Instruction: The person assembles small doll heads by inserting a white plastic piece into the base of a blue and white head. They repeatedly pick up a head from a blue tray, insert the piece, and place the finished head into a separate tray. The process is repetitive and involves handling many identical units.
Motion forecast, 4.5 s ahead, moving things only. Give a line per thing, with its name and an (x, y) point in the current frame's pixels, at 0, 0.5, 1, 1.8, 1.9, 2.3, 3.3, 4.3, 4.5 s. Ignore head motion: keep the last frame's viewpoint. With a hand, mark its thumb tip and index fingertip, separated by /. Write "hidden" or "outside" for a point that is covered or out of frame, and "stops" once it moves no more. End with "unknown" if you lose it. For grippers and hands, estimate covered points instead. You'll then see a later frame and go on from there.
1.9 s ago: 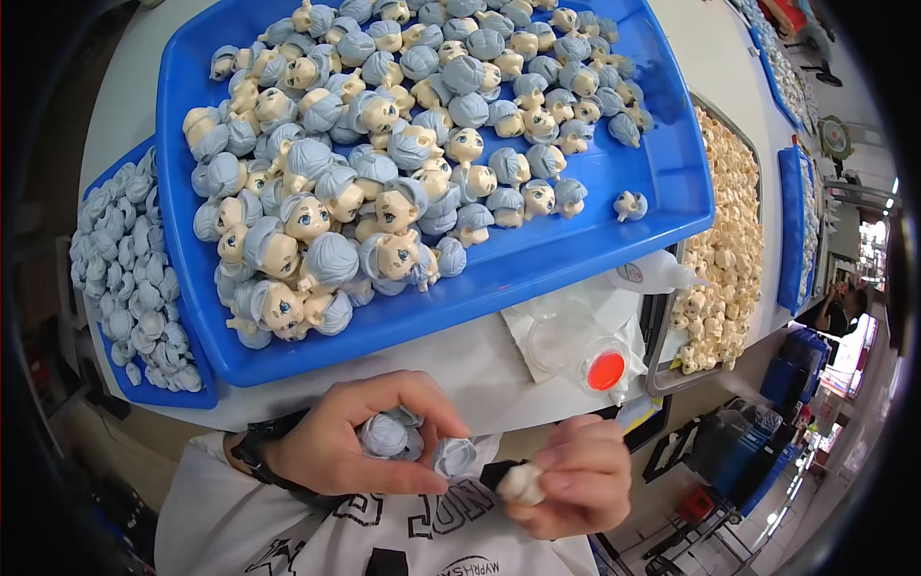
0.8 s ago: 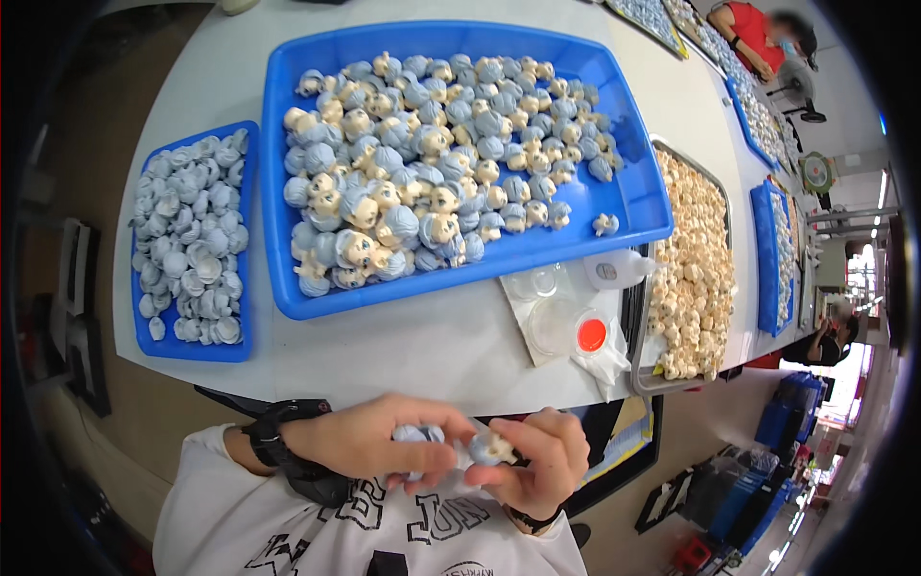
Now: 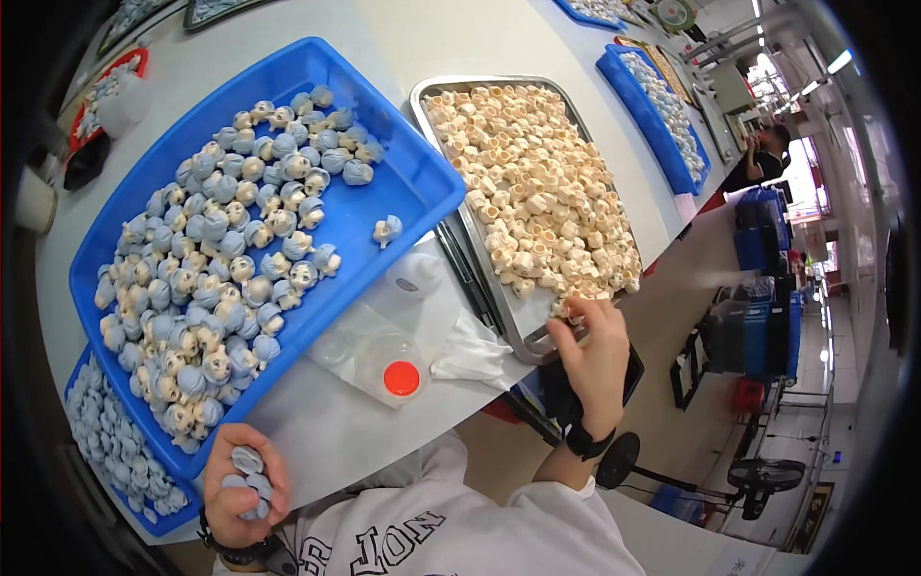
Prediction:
handful of light blue doll hair pieces: (246, 482) (291, 499) (296, 487) (301, 493) (294, 492) (285, 490) (275, 481) (279, 491) (281, 483)
cream doll head: (573, 310) (491, 381) (347, 480) (437, 388) (433, 386) (430, 382) (430, 390) (338, 489) (329, 488)
left hand: (249, 489)/(257, 444) (296, 490)/(344, 478) (302, 483)/(333, 457) (295, 488)/(333, 486) (291, 494)/(329, 488) (310, 501)/(337, 474) (298, 491)/(318, 454) (330, 504)/(324, 464) (317, 506)/(318, 467)
right hand: (558, 326)/(574, 305) (478, 457)/(487, 433) (349, 491)/(335, 474) (444, 402)/(434, 369) (439, 399)/(430, 368) (435, 397)/(424, 366) (441, 406)/(426, 375) (345, 505)/(325, 469) (323, 510)/(309, 459)

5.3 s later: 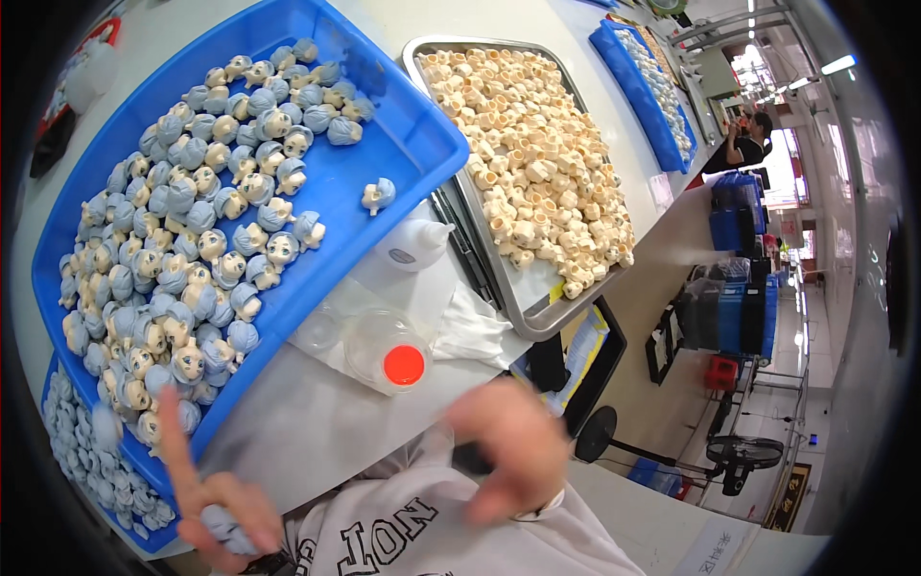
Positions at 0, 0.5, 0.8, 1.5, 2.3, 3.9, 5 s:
large blue plastic tray: (237, 223) (237, 223) (237, 223) (237, 223) (211, 243) (219, 260) (219, 260)
handful of light blue doll hair pieces: (230, 528) (275, 506) (263, 499) (240, 505) (255, 516) (297, 491) (297, 482)
cream doll head: hidden hidden (544, 262) (304, 515) (266, 466) (448, 356) (442, 357)
light blue doll hair piece: hidden hidden hidden hidden hidden (310, 485) (336, 476)
left hand: (171, 522)/(188, 433) (259, 462)/(294, 476) (249, 472)/(287, 425) (225, 489)/(233, 413) (246, 507)/(215, 420) (286, 489)/(340, 475) (311, 480)/(343, 451)
right hand: (451, 482)/(466, 414) (527, 275)/(529, 250) (551, 274)/(556, 251) (322, 530)/(290, 405) (276, 477)/(261, 347) (448, 375)/(451, 339) (443, 374)/(450, 342)

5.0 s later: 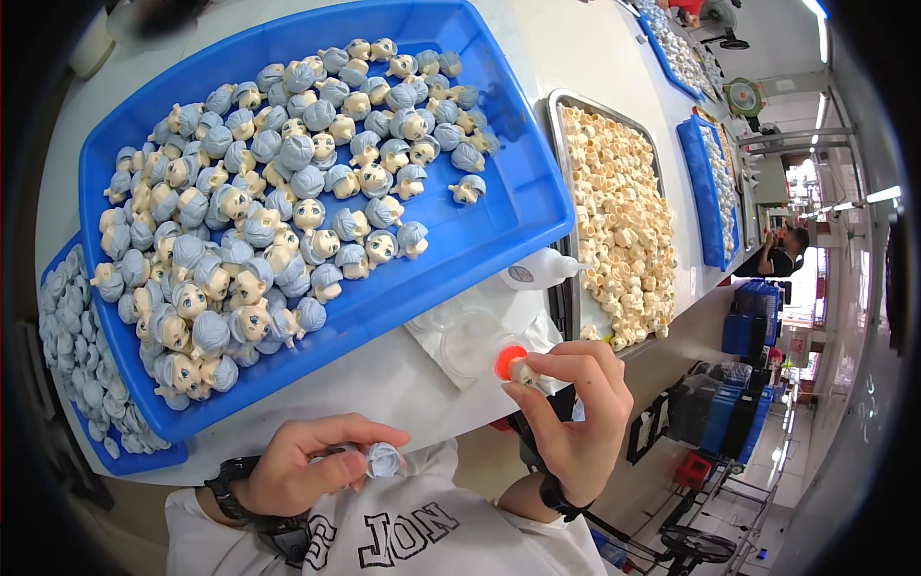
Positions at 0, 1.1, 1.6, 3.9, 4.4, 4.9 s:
cream doll head: (525, 374) (397, 465) (399, 483) hidden hidden hidden
cream doll head: hidden hidden hidden (635, 391) (593, 388) (537, 382)
left hand: (359, 460)/(392, 439) (366, 467)/(388, 434) (377, 488)/(396, 454) (351, 449)/(388, 428) (371, 510)/(377, 462) (362, 474)/(389, 440)
right hand: (517, 389)/(541, 363) (398, 479)/(408, 459) (380, 489)/(399, 478) (659, 389)/(640, 365) (546, 451)/(559, 419) (519, 401)/(551, 358)

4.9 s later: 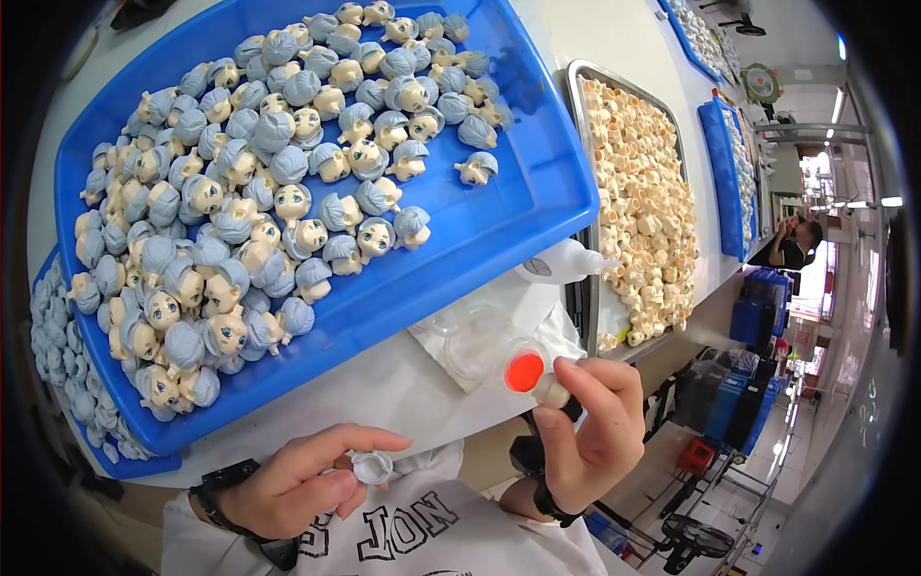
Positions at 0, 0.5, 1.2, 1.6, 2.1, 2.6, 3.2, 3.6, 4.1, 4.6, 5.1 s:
handful of light blue doll hair pieces: (334, 475) (319, 479) (314, 479) (305, 471) (309, 471) (323, 479) (327, 487) (324, 505) (311, 458) (329, 431) (328, 451)
cream doll head: (551, 390) (532, 374) (536, 385) (542, 393) (403, 484) (389, 486) (383, 504) (375, 531) hidden hidden hidden
cream doll head: hidden hidden hidden hidden hidden hidden hidden (622, 341) (608, 344) (564, 409) (442, 537)
light blue doll hair piece: (371, 467) (371, 481) (357, 485) (358, 472) (370, 477) (375, 485) (369, 502) (357, 521) hidden hidden hidden
left hand: (359, 487)/(388, 447) (374, 511)/(379, 455) (369, 519)/(351, 459) (364, 508)/(363, 441) (377, 508)/(382, 450) (380, 509)/(387, 431) (371, 525)/(374, 490) (359, 549)/(377, 507) (328, 484)/(339, 416) (338, 449)/(360, 402) (322, 435)/(373, 440)
right hand: (530, 408)/(568, 365) (513, 392)/(547, 365) (520, 399)/(550, 377) (522, 412)/(559, 398) (390, 508)/(416, 475) (379, 508)/(386, 461) (366, 529)/(377, 466) (405, 570)/(390, 504) (610, 349)/(619, 338) (512, 561)/(530, 527) (472, 555)/(462, 517)

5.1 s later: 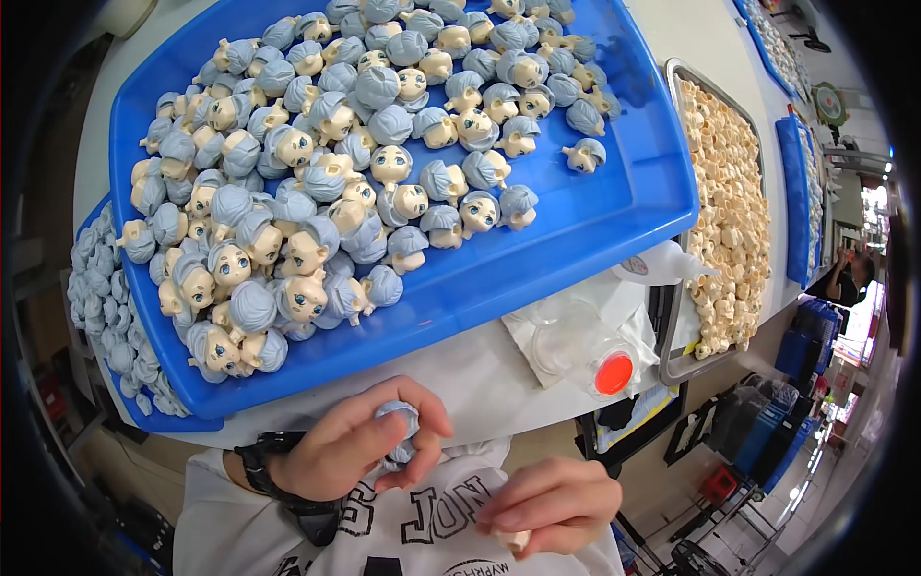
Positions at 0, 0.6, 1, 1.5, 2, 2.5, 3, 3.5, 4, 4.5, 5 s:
handful of light blue doll hair pieces: (397, 432) (407, 445) (413, 453) (409, 449) (402, 440) (394, 429) (392, 422) (396, 428) (391, 439) (390, 444) (388, 449)
cream doll head: (512, 537) (637, 402) (629, 382) (630, 381) (623, 388) (626, 387) (625, 378) (633, 427) (466, 467) (456, 467) (296, 449)
light blue doll hair piece: hidden hidden hidden (427, 441) (434, 443) (426, 436) (423, 432) (438, 447) (444, 459) (441, 462) (297, 467)
left hand: (397, 415)/(445, 425) (391, 433)/(447, 436) (404, 456)/(451, 444) (402, 436)/(445, 433) (418, 446)/(456, 416) (403, 445)/(436, 409) (406, 449)/(442, 399) (430, 480)/(452, 418) (435, 487)/(460, 435) (440, 483)/(456, 395) (317, 508)/(372, 444)
right hand: (519, 554)/(523, 515) (596, 420)/(659, 392) (590, 398)/(640, 374) (595, 394)/(637, 370) (593, 397)/(634, 374) (594, 399)/(636, 374) (596, 392)/(636, 377) (582, 436)/(642, 426) (444, 484)/(476, 459) (443, 467)/(457, 438) (538, 544)/(583, 504)

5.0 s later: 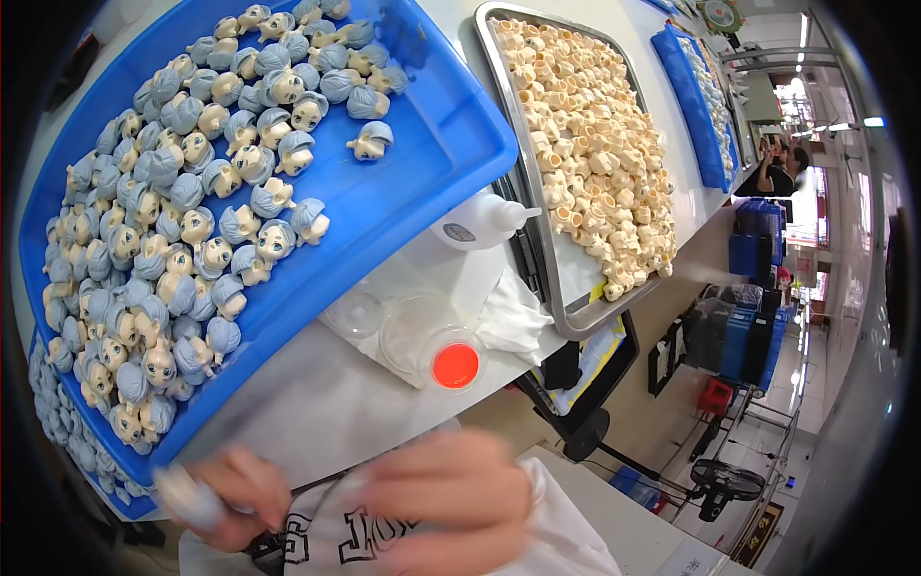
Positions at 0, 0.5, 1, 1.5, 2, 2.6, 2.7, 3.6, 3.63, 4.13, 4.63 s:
handful of light blue doll hair pieces: (282, 479) (281, 484) (281, 489) (309, 509) (293, 468) (314, 485) (311, 484) (317, 464) (317, 463) (321, 469) (314, 460)
cream doll head: hidden hidden (617, 267) (528, 354) (342, 489) (500, 422) (501, 386) (474, 373) (473, 373) (471, 379) (490, 381)
left hand: (226, 539)/(252, 477) (318, 515)/(333, 505) (297, 503)/(306, 487) (342, 528)/(358, 505) (290, 491)/(343, 455) (308, 488)/(353, 472) (317, 495)/(357, 478) (299, 480)/(339, 443) (298, 477)/(337, 440) (300, 478)/(333, 443) (287, 466)/(323, 432)
right hand: (416, 557)/(418, 518) (613, 266)/(621, 243) (615, 283)/(628, 248) (340, 520)/(328, 518) (348, 487)/(331, 475) (460, 441)/(513, 417) (475, 401)/(512, 373) (460, 395)/(481, 359) (460, 397)/(480, 361) (456, 398)/(474, 367) (469, 400)/(498, 370)

